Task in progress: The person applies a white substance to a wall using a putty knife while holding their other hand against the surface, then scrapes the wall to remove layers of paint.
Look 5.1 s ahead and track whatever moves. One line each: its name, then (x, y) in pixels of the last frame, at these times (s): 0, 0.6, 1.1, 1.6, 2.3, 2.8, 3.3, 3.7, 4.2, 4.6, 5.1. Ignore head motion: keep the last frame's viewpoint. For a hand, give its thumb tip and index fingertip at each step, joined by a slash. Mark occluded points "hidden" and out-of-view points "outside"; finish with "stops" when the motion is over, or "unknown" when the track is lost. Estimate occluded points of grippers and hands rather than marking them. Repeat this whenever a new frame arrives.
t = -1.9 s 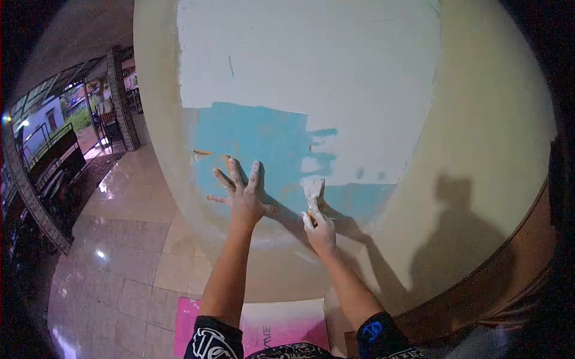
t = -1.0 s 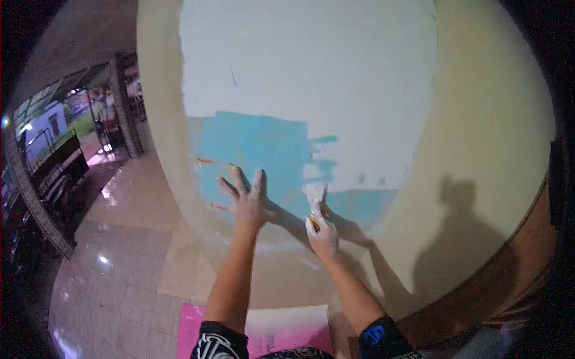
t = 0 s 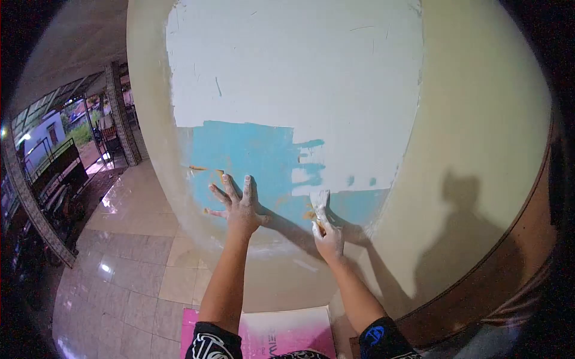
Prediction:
putty knife with yellow handle: (320, 210) (334, 212) (338, 202) (336, 185) (340, 194) (338, 188) (341, 169) (341, 167) (339, 150) (333, 157) (325, 145)
left hand: (264, 217)/(247, 176) (265, 220)/(244, 180) (279, 209)/(252, 164) (266, 216)/(249, 173) (268, 218)/(248, 172) (266, 217)/(247, 173) (280, 203)/(245, 149) (283, 205)/(244, 151) (282, 202)/(246, 152) (280, 201)/(247, 151) (261, 190)/(243, 136)
right hand: (314, 224)/(321, 207) (330, 226)/(331, 220) (332, 215)/(336, 204) (331, 202)/(336, 183) (335, 205)/(341, 186) (334, 202)/(337, 183) (337, 185)/(343, 163) (335, 181)/(343, 159) (335, 165)/(337, 148) (329, 171)/(335, 147) (320, 164)/(327, 137)

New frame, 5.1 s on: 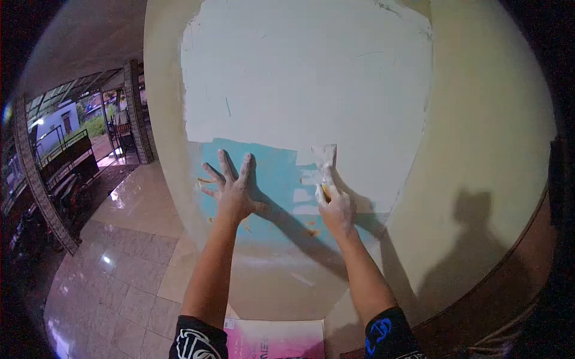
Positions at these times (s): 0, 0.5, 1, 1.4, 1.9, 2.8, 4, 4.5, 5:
putty knife with yellow handle: (325, 171) (323, 165) (320, 163) (317, 165) (317, 171) (338, 194) (330, 197) (325, 192) (318, 203)
left hand: (263, 207)/(249, 156) (269, 216)/(249, 162) (268, 218)/(245, 163) (266, 216)/(246, 161) (267, 216)/(247, 162) (266, 215)/(246, 162) (286, 221)/(246, 177) (281, 222)/(248, 180) (282, 224)/(247, 180)
right hand: (319, 188)/(328, 163) (317, 186)/(325, 163) (314, 183)/(323, 160) (311, 186)/(320, 163) (310, 191)/(320, 166) (331, 206)/(342, 186) (323, 213)/(332, 192) (316, 212)/(327, 188) (309, 218)/(321, 196)

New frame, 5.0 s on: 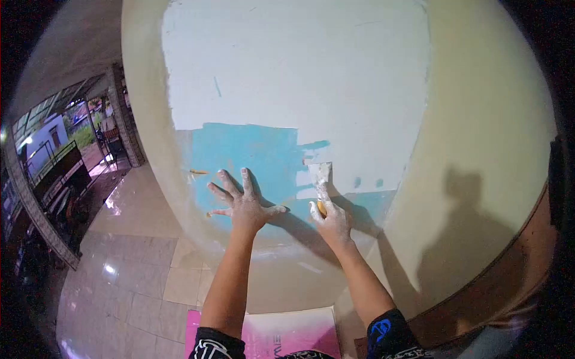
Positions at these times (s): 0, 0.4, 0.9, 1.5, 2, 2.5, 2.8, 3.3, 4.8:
putty knife with yellow handle: (321, 187) (318, 206) (311, 195) (314, 215) (311, 214) (309, 213) (310, 214) (311, 209) (337, 211)
left hand: (284, 212)/(242, 169) (270, 212)/(244, 170) (270, 208)/(246, 169) (272, 217)/(245, 171) (271, 218)/(245, 172) (275, 217)/(246, 172) (275, 218)/(245, 171) (272, 215)/(245, 170) unknown
right hand: (312, 203)/(323, 178) (311, 219)/(321, 197) (304, 214)/(314, 190) (305, 230)/(317, 209) (301, 228)/(311, 208) (299, 228)/(310, 208) (301, 229)/(311, 210) (303, 225)/(312, 206) (329, 223)/(334, 214)

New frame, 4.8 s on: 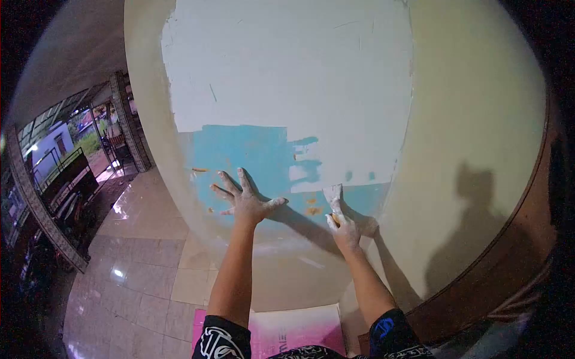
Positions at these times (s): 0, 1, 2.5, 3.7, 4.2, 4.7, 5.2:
putty knife with yellow handle: (335, 205) (332, 173) (333, 137) (328, 176) (318, 168) (316, 179) (321, 148)
right hand: (327, 217)/(332, 208) (326, 192)/(335, 169) (329, 157)/(335, 136) (322, 190)/(328, 169) (314, 186)/(320, 163) (309, 194)/(315, 171) (315, 167)/(325, 141)

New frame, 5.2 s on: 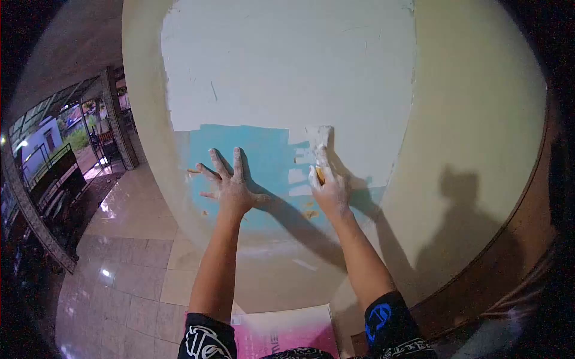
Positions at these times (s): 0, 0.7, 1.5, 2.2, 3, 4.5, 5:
putty knife with yellow handle: (319, 153) (309, 152) (304, 164) (304, 164) (324, 156) (343, 141) (340, 150)
right hand: (312, 173)/(323, 147) (306, 170)/(312, 145) (299, 179)/(306, 154) (299, 180)/(307, 157) (318, 174)/(325, 154) (337, 160)/(343, 142) (337, 170)/(343, 148)

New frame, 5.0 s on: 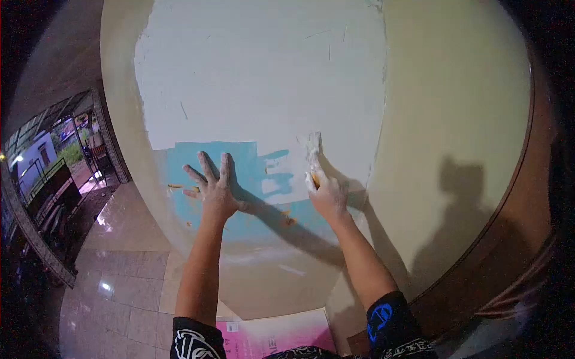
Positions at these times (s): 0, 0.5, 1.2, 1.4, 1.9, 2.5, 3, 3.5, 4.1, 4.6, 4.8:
putty knife with yellow handle: (313, 159) (312, 190) (310, 211) (306, 191) (308, 202) (301, 210) (295, 218) (285, 217) (282, 219) (284, 209) (285, 207)
left hand: (244, 205)/(226, 155) (248, 224)/(225, 182) (255, 231)/(226, 193) (252, 229)/(226, 193) (254, 229)/(227, 193) (249, 223)/(227, 192) (256, 230)/(228, 193) (247, 227)/(229, 192) (247, 221)/(229, 180) stops
right hand: (311, 179)/(315, 156) (308, 207)/(313, 184) (305, 224)/(310, 204) (302, 207)/(307, 186) (301, 217)/(309, 196) (296, 227)/(302, 208) (291, 232)/(296, 213) (279, 232)/(285, 212) (275, 232)/(283, 213) (277, 224)/(284, 206) (279, 219)/(286, 201)

